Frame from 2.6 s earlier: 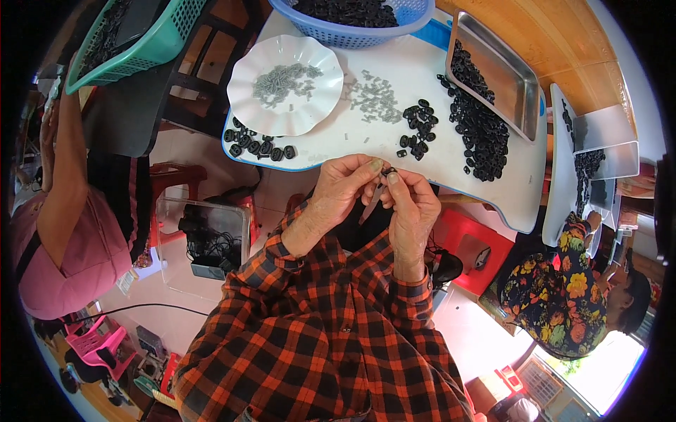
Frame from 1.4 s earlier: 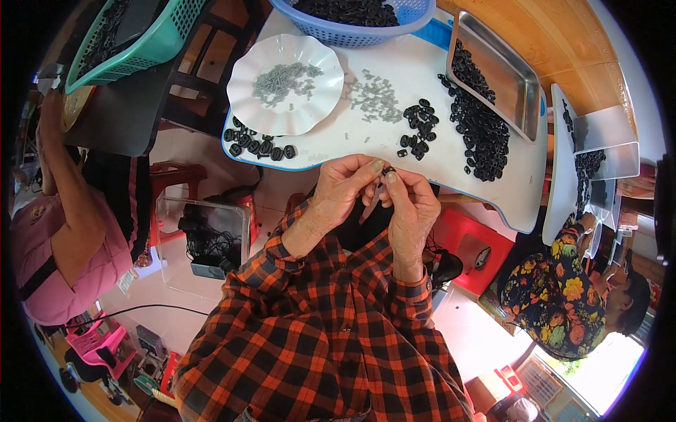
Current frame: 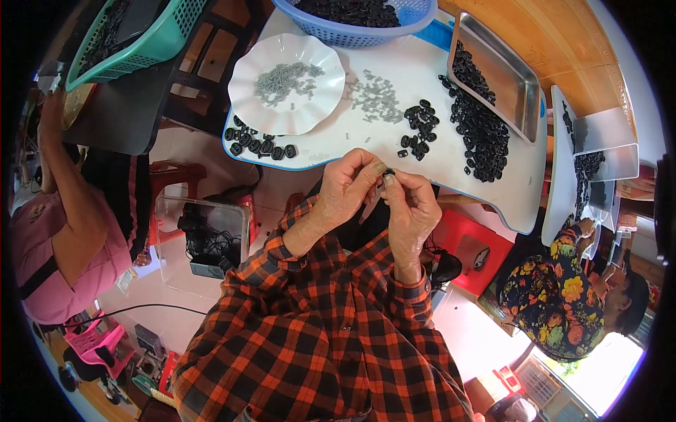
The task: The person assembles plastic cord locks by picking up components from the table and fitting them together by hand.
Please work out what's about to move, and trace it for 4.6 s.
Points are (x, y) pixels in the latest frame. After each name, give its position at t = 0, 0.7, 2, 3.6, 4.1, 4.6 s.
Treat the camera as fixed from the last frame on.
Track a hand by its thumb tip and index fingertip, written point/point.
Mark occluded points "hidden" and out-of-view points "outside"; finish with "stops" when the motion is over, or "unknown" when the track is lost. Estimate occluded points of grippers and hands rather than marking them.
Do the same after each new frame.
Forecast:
black cord lock plunger: (388, 173) (393, 173) (418, 173) (427, 178) stops
small metal spring: (383, 173) (389, 172) (414, 170) hidden hidden (420, 178)
left hand: (378, 165)/(380, 172) (381, 164)/(384, 172) (371, 180)/(369, 176) (414, 155)/(418, 146) (418, 143)/(417, 138) (410, 174)/(420, 155)
right hand: (394, 179)/(396, 175) (400, 178)/(398, 175) (422, 178)/(422, 174) (431, 182)/(431, 178) stops

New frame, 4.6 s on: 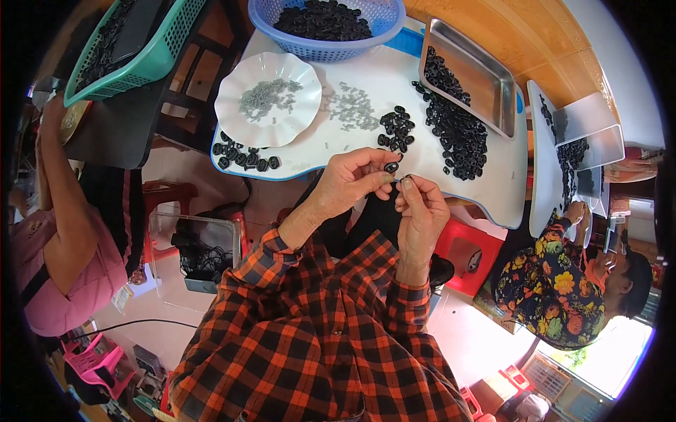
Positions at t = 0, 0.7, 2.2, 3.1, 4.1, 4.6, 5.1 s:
black cord lock plunger: (402, 180) (392, 182) (386, 185) (384, 186) (377, 192) stops
black oval cord lock housing: (391, 167) (382, 172) (380, 181) (380, 183) (374, 189) (373, 189) (374, 194)
left hand: (387, 177)/(396, 158) (379, 180)/(387, 165) (376, 191)/(383, 172) (375, 194)/(382, 178) (372, 198)/(379, 181) (371, 201)/(378, 184) (371, 205)/(379, 190)
right hand: (411, 183)/(410, 178) (399, 187)/(399, 183) (391, 190)/(392, 186) (389, 190)/(387, 186) (385, 189)/(381, 191) (384, 189)/(382, 194) (384, 196)/(383, 199)

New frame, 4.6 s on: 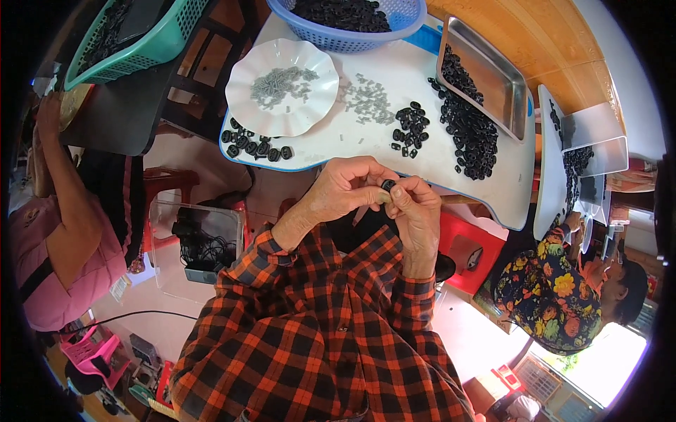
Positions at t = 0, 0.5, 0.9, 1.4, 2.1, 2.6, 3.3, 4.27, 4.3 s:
black cord lock plunger: (391, 188) (391, 192) (392, 196) (397, 191) (391, 180) (372, 30) hidden hidden hidden
black oval cord lock housing: (388, 185) (389, 190) (391, 194) (396, 189) (389, 179) (371, 30) hidden hidden hidden
left hand: (385, 196)/(393, 180) (386, 201)/(394, 186) (390, 205)/(399, 192) (392, 201)/(399, 183) (386, 189)/(395, 173) (379, 40)/(374, 25) (398, 140)/(397, 130) (376, 187)/(378, 180) (376, 188)/(378, 180)
right hand: (399, 186)/(396, 190) (399, 192)/(398, 195) (400, 195)/(401, 197) (412, 187)/(402, 188) (400, 185)/(395, 184) (401, 183)/(396, 182) (402, 180)/(397, 180) (399, 158)/(401, 154) (399, 159)/(401, 155)

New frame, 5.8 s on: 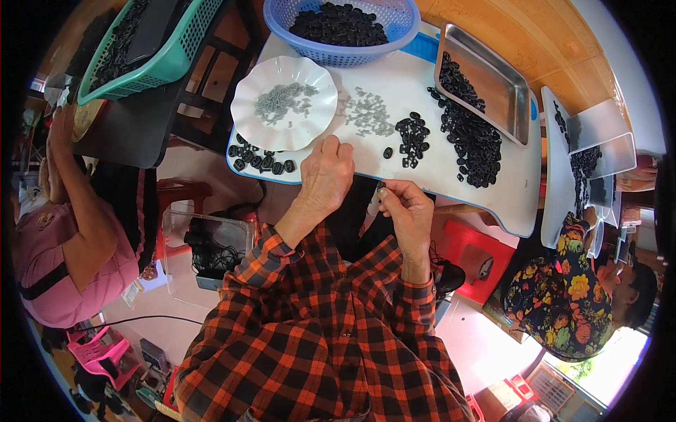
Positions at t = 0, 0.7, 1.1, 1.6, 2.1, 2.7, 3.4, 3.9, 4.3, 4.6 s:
black cord lock plunger: (382, 187) (401, 180) (400, 178) (397, 179) (390, 182) (387, 183) stops
small metal spring: hidden (392, 192) (388, 187) (383, 179) (382, 180) stops
left hand: (346, 160)/(344, 157) (392, 191)/(394, 194) (392, 193)/(397, 190) (376, 176)/(384, 179) (373, 174)/(382, 181) (371, 172)/(380, 179) (371, 175)/(379, 178) stops
right hand: (385, 191)/(384, 185) (404, 184)/(405, 180) (406, 183)/(405, 178) (404, 183)/(402, 179) (397, 187)/(396, 182) (394, 189)/(393, 183) stops

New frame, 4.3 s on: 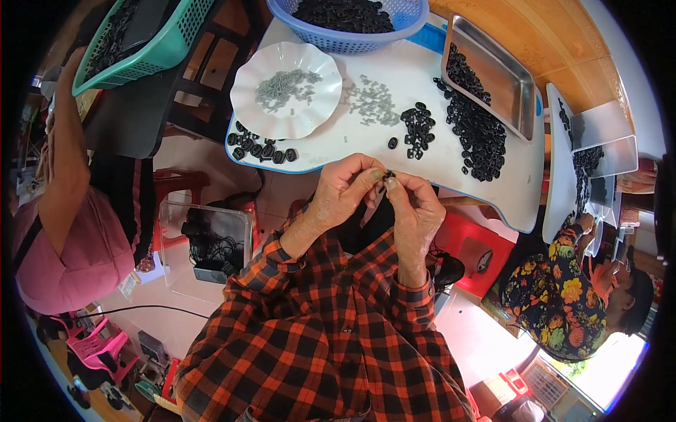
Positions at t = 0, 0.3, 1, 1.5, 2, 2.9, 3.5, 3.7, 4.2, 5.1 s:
black cord lock plunger: (389, 175) (390, 175) (391, 175) (388, 176) (387, 177) (408, 175) (407, 183) (408, 181) (410, 179) (400, 180)
black oval cord lock housing: (393, 142) (393, 142) (393, 142) (393, 142) (393, 142) (392, 142) (395, 153) (392, 161) (386, 168) (382, 172)
left hand: (379, 172)/(382, 175) (378, 171)/(380, 174) (382, 174)/(383, 177) (379, 170)/(379, 174) (379, 171)/(378, 172) (394, 148)/(388, 140) (394, 164)/(393, 147) (389, 166)/(396, 150) (378, 168)/(393, 157) (372, 171)/(387, 160)
right hand: (394, 182)/(393, 178) (396, 180)/(397, 175) (397, 180)/(398, 177) (395, 180)/(395, 177) (397, 179)/(395, 173) (413, 179)/(409, 174) (416, 185)/(416, 173) (416, 185)/(416, 171) (415, 184)/(415, 174) (404, 185)/(404, 178)

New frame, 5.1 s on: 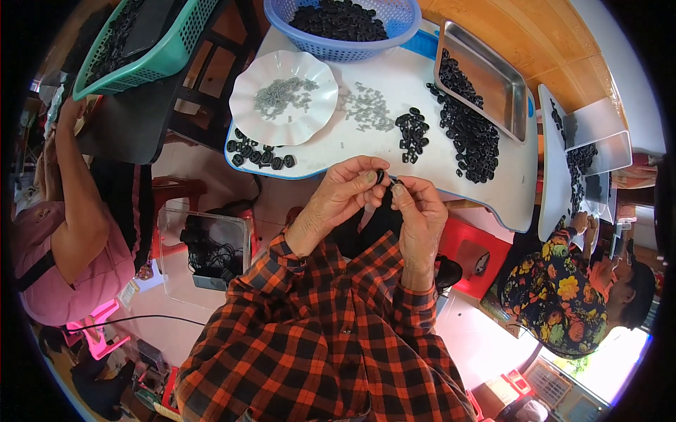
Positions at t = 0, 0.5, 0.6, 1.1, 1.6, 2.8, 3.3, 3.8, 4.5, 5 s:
black cord lock plunger: (396, 183) (393, 183) (391, 182) (387, 183) (385, 186) (384, 191) (383, 194) (381, 197) (383, 203) (387, 189)
black oval cord lock housing: (379, 175) (379, 177) (379, 178) (379, 181) (379, 183) (380, 188) (379, 191) (378, 195) (381, 202) (384, 188)
left hand: (369, 174)/(383, 164) (379, 189)/(386, 166) (379, 189)/(386, 166) (379, 191)/(384, 171) (380, 195)/(385, 173) (379, 198)/(383, 182) (380, 202)/(384, 186) (378, 205)/(382, 191) (381, 215)/(386, 198) (385, 201)/(390, 185)
right hand: (400, 188)/(400, 180) (398, 190)/(397, 181) (397, 190)/(395, 181) (395, 190)/(393, 183) (392, 191)/(392, 184) (392, 193)/(391, 186) (389, 192)/(387, 195) (388, 198)/(386, 198) (389, 202)/(391, 207) (395, 192)/(392, 195)

